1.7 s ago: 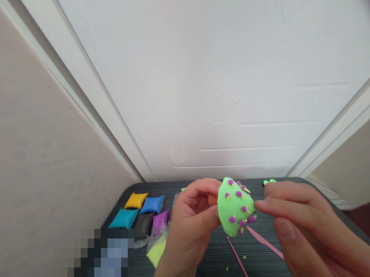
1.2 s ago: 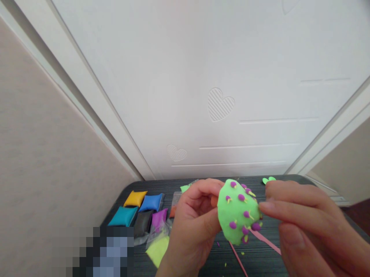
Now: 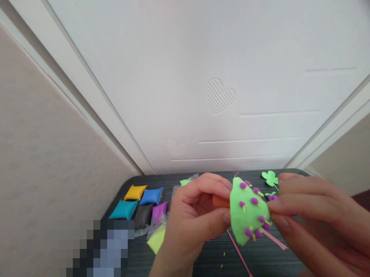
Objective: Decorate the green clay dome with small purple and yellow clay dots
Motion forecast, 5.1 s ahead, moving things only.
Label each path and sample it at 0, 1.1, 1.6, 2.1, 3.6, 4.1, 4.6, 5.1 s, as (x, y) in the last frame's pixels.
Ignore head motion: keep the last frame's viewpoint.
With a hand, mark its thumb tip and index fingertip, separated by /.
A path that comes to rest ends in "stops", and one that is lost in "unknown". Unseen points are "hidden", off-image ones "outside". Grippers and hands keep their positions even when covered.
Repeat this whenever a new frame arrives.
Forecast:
green clay mushroom with purple and yellow dots: (247, 210) (244, 201) (227, 172) (233, 172) (178, 151) (188, 161) (192, 157) (203, 156)
left hand: (238, 213)/(232, 198) (233, 209)/(233, 199) (214, 187)/(216, 172) (227, 203)/(231, 191) (176, 159)/(180, 161) (190, 166)/(184, 153) (191, 164)/(191, 155) (199, 164)/(201, 153)
right hand: (276, 223)/(267, 212) (277, 211)/(268, 199) unknown

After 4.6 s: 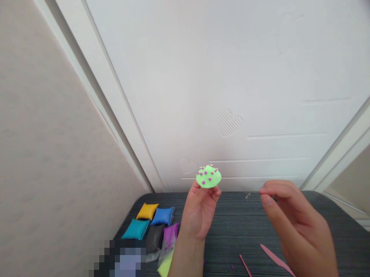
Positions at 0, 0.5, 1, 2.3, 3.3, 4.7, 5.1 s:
green clay mushroom with purple and yellow dots: (208, 177) (218, 176) (233, 199) (237, 223) (234, 228) (235, 231) (235, 231)
left hand: (208, 184)/(207, 175) (215, 183)/(216, 173) (231, 205)/(233, 198) (204, 241)/(207, 235) (199, 243)/(204, 235) (230, 276)/outside (231, 276)/outside
right hand: (263, 202)/(261, 196) (238, 187)/(234, 184) (236, 209)/(231, 201) (243, 236)/(244, 226) (242, 239)/(244, 234) outside outside

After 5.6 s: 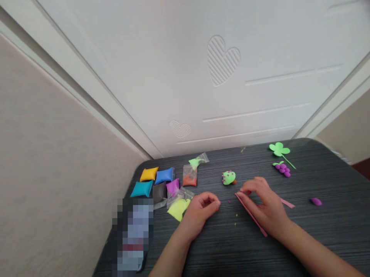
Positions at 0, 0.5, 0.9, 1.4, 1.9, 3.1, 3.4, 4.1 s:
left hand: (219, 202)/(219, 206) (215, 198)/(218, 196) (215, 197)/(219, 191) (229, 208)/(236, 218) (229, 208)/(231, 211) (229, 210)/(229, 212) (231, 211)/(231, 211) (214, 197)/(216, 192)
right hand: (240, 195)/(241, 195) (237, 197)/(234, 197) (237, 198)/(236, 196) (234, 208)/(227, 208) (236, 211)/(228, 205) (234, 213)/(228, 210) (234, 212)/(228, 210) (248, 196)/(246, 196)

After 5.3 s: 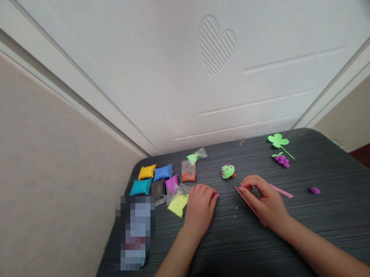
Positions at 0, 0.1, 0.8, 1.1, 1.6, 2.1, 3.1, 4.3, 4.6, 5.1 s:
left hand: (217, 195)/(216, 197) (217, 195)/(217, 195) (218, 196)/(217, 186) (219, 196)/(217, 186) (217, 194)/(217, 187) (216, 193)/(219, 188) stops
right hand: (241, 190)/(242, 189) (241, 190)/(243, 191) (244, 185)/(238, 176) (241, 192)/(242, 190) (245, 185)/(241, 184) (259, 176)/(260, 192) (251, 176)/(251, 183) (252, 174)/(252, 184) (250, 176)/(250, 186) (248, 177)/(248, 188)

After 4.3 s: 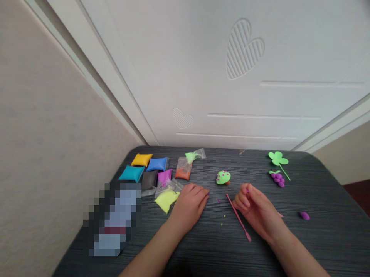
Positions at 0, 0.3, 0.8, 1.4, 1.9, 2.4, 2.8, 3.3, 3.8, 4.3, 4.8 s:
tiny purple clay bit: (247, 186) (245, 189) (243, 193) (243, 192) (241, 195) hidden hidden hidden hidden hidden hidden
right hand: (248, 186)/(246, 196) (246, 187)/(244, 197) (244, 188)/(241, 199) (244, 189)/(242, 194) (241, 190)/(242, 198) (241, 192)/(242, 200) (245, 191)/(238, 194) (245, 191)/(236, 191) (242, 190)/(238, 196) stops

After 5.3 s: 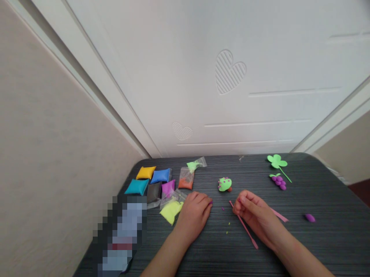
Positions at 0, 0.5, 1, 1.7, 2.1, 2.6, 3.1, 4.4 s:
right hand: (240, 198)/(241, 205) (241, 197)/(242, 204) (240, 199)/(241, 200) (241, 196)/(238, 195) (253, 192)/(253, 202) (255, 189)/(255, 204) (257, 187)/(255, 201) (248, 193)/(248, 197)

